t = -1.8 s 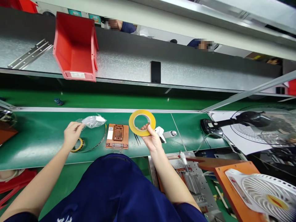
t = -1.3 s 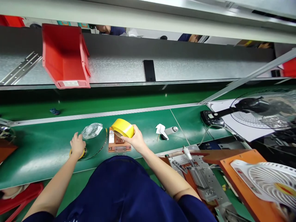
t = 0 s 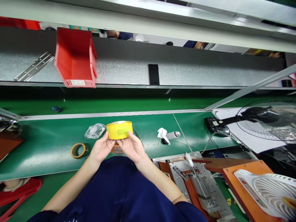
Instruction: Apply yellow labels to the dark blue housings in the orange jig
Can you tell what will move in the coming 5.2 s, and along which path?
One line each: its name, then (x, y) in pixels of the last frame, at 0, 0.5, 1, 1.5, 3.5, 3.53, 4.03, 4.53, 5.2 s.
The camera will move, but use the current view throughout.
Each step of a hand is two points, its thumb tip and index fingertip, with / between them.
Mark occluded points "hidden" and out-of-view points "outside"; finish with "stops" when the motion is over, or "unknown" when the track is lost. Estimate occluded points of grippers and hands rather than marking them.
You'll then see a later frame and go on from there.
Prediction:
wide yellow tape roll: (119, 130) (124, 134) (119, 137) (119, 139) (115, 146) stops
left hand: (108, 133)/(111, 126) (109, 135)/(108, 130) (117, 140)/(118, 136) (116, 140)/(116, 143) (113, 142)/(111, 145) (113, 142)/(111, 145) (111, 143)/(111, 143) (109, 150)/(109, 152) (108, 155)/(112, 156)
right hand: (128, 130)/(123, 126) (124, 137)/(122, 132) (118, 143)/(115, 136) (116, 148)/(115, 143) (115, 149)/(113, 148) (115, 149)/(113, 148) (115, 146)/(113, 147) (115, 144)/(113, 145) (114, 144)/(115, 144)

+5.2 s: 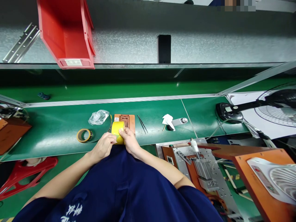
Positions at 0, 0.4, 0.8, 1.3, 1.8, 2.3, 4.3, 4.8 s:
wide yellow tape roll: (118, 132) (129, 126) (125, 129) (126, 124) (125, 125) (120, 128) hidden hidden
small green sticker: hidden (93, 126) (93, 123) (93, 120) (93, 118) hidden (94, 118) (94, 118)
left hand: (111, 141)/(115, 143) (100, 125)/(96, 124) (98, 115)/(96, 115) (97, 118)/(95, 115) (93, 118)/(90, 116) (107, 117)/(107, 108) unknown
right hand: (118, 130)/(119, 131) (131, 121)/(132, 123) (128, 124)/(129, 126) (129, 121)/(130, 123) (130, 123)/(131, 123) (128, 127)/(124, 124) (111, 121)/(111, 122) (110, 121)/(111, 123)

